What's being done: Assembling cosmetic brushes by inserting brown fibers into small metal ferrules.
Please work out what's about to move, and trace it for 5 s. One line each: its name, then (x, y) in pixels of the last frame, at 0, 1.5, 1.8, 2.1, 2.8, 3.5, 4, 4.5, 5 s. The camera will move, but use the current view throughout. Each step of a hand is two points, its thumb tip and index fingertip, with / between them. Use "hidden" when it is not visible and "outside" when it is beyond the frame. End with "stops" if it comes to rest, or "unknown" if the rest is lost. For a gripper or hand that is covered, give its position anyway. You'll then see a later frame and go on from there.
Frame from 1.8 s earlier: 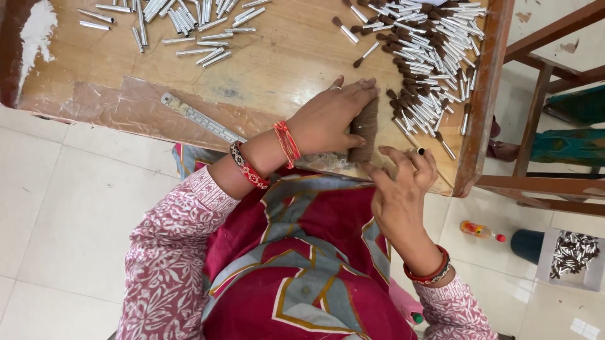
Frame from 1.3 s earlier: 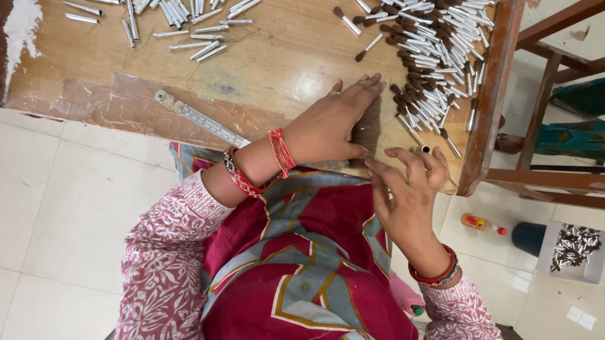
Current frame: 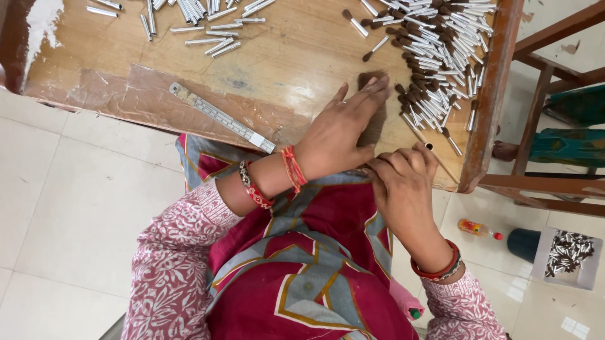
small tuft of brown fibers: (364, 170) (363, 164) (363, 163) (362, 165) (362, 166) (357, 163) (347, 169) (357, 187) (377, 194)
left hand: (367, 148)/(388, 87) (339, 172)/(353, 158) (350, 168)/(350, 157) (357, 146)/(352, 135) (365, 147)/(369, 129) (361, 144)/(357, 129) (333, 171)/(329, 157) (346, 187)/(345, 181) (374, 196)/(375, 200)
right hand: (374, 173)/(372, 165) (393, 181)/(379, 162) (393, 170)/(369, 150) (392, 169)/(369, 154) (389, 171)/(369, 157) (364, 173)/(365, 161) (358, 177)/(357, 169) (356, 191)/(361, 177) (385, 200)/(387, 190)

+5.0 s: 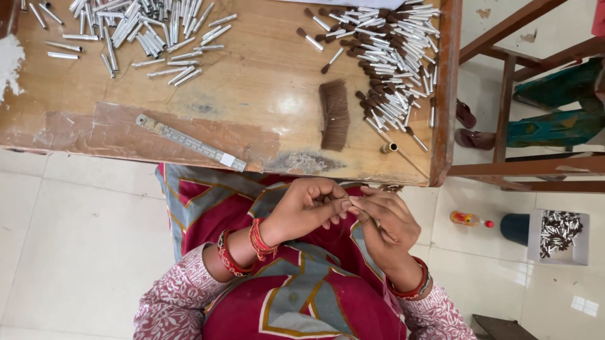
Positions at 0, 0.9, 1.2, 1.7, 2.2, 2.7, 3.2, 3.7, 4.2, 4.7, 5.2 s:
small tuft of brown fibers: (348, 202) (373, 192) (339, 193) (329, 196) (328, 198) (326, 197) hidden hidden hidden hidden hidden
small brass cylinder mould: (389, 147) (359, 185) (327, 195) (324, 198) (324, 200) (323, 199) (329, 177) (323, 175) (331, 172) (325, 170) (324, 172)
left hand: (346, 204)/(347, 208) (359, 195)/(361, 172) (319, 202)/(318, 189) (317, 203)/(317, 193) (318, 210)/(312, 177) (314, 210)/(310, 172) (229, 60)/(219, 44) (224, 46)/(224, 36) (199, 56)/(203, 42) (205, 100)/(202, 97) (282, 178)/(275, 161)
right hand: (355, 207)/(356, 197) (386, 192)/(383, 187) (350, 194)/(347, 189) (335, 204)/(336, 189) (329, 217)/(331, 191) (326, 208)/(328, 182) (326, 180)/(327, 168) (322, 182)/(324, 169) (325, 177)/(329, 166) (322, 178)/(325, 170) (318, 179)/(323, 171)

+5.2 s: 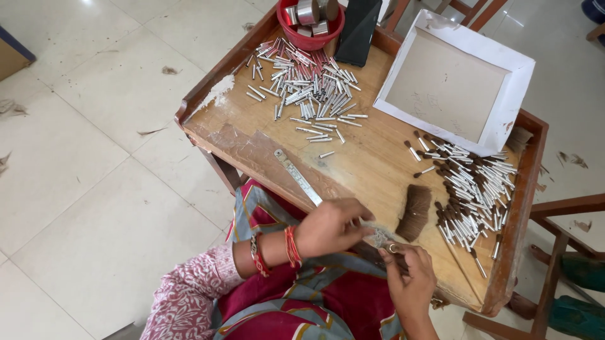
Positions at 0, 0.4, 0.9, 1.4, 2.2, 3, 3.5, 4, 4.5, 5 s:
small tuft of brown fibers: hidden hidden hidden hidden hidden (390, 246) (389, 259) (381, 265) (379, 274) (374, 274)
left hand: (369, 235)/(368, 220) (387, 264)/(380, 238) (391, 261)/(388, 240) (391, 264)/(383, 241) (390, 253)/(387, 241) (383, 252)/(387, 241) (378, 256)/(387, 266) (376, 266)/(377, 271) (371, 272)/(368, 273) (369, 277)/(370, 279)
right hand: (385, 252)/(390, 247) (392, 265)/(397, 252) (390, 264)/(393, 249) (393, 265)/(397, 250) (392, 262)/(396, 249) (392, 248)/(393, 241) (398, 265)/(397, 258) (389, 271)/(389, 263) (373, 289)/(378, 267) (378, 282)/(381, 269)

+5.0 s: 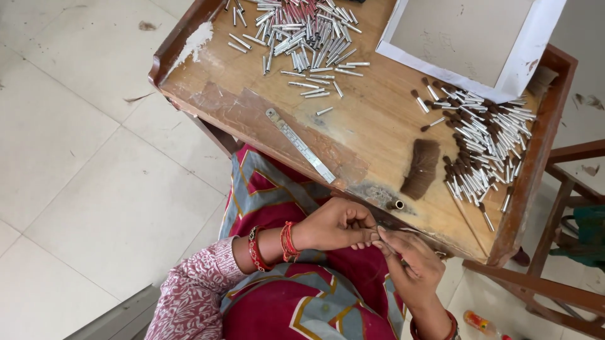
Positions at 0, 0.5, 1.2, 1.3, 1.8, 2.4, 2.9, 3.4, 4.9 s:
small tuft of brown fibers: (377, 233) (387, 230) (392, 223) (393, 224) (391, 230) (384, 227) (383, 218) (386, 218) hidden
silver metal ferrule: (324, 110) (324, 110) (380, 186) (385, 217) (388, 229) (381, 227) (378, 223) (380, 225) (380, 229)
left hand: (372, 237)/(374, 239) (361, 203)/(358, 202) (371, 188)/(383, 176) (379, 214)/(386, 205) (379, 217)/(379, 217) (373, 217)/(374, 218) (368, 217)/(369, 213) (368, 219)/(370, 214) (368, 223)/(370, 221)
right hand: (382, 241)/(385, 228) (390, 236)/(392, 229) (401, 228)/(402, 220) (404, 228)/(405, 220) (397, 234)/(401, 230) (390, 233)/(393, 226) (391, 230)/(391, 218) (386, 237)/(382, 218) (388, 241)/(392, 225)

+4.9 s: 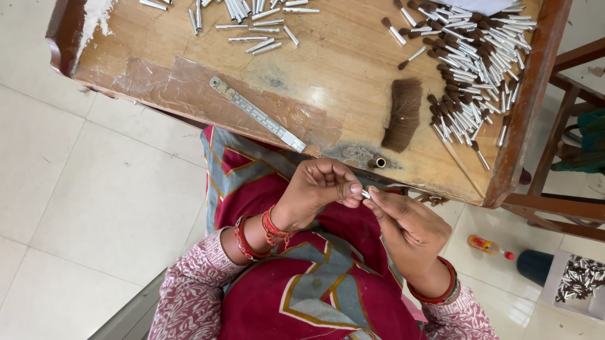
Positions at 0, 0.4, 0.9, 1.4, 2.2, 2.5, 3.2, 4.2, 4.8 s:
silver metal ferrule: (365, 194) (366, 187) (367, 188) (363, 182) (354, 152) (360, 160) (371, 166) (370, 177) (377, 165)
thin wooden stick with metal tip: (458, 161) (458, 161) (458, 161) (458, 161) (404, 201) (407, 208) (447, 168) stops
left hand: (353, 186)/(355, 184) (351, 184)/(352, 178) (350, 187)/(351, 181) (360, 187)/(365, 177) (351, 156)/(349, 148) (356, 166)/(352, 161) (365, 178)/(365, 164) (366, 191)/(367, 171) (343, 222)/(338, 208)
right hand: (376, 204)/(377, 188) (367, 211)/(389, 185) (366, 218)/(398, 182) (384, 196)/(397, 182) (395, 196)/(392, 181) (393, 196)/(390, 182) (398, 165)/(404, 154) (380, 175)/(384, 168) (378, 177)/(380, 169)

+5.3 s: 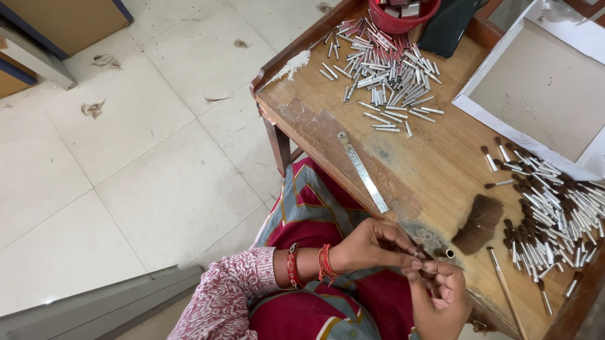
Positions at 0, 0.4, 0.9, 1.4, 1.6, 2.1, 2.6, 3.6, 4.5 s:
small tuft of brown fibers: (420, 249) (415, 227) (415, 230) (404, 247) (406, 254) (404, 258) (389, 236) (389, 230) (386, 229)
silver metal ferrule: (417, 256) (409, 234) (408, 236) (397, 251) (399, 257) (401, 261) (392, 244) (395, 238) (392, 239)
steel ruler: (363, 172) (363, 172) (363, 172) (363, 172) (363, 172) (363, 172) (363, 172) (370, 190) (367, 194)
left hand: (409, 264)/(413, 254) (404, 241)/(412, 237) (403, 243)/(410, 237) (393, 257)/(400, 249) (394, 264)/(396, 255) (398, 268)/(398, 259) (387, 249)/(388, 247) (373, 236)/(386, 214) (371, 238)/(383, 216)
right hand: (411, 270)/(426, 265) (412, 270)/(416, 266) (420, 272)/(420, 269) (420, 260)/(417, 248) (413, 260)/(412, 247) (409, 258)/(409, 256) (393, 256)/(401, 244) (396, 252)/(399, 239) (392, 253)/(395, 240)

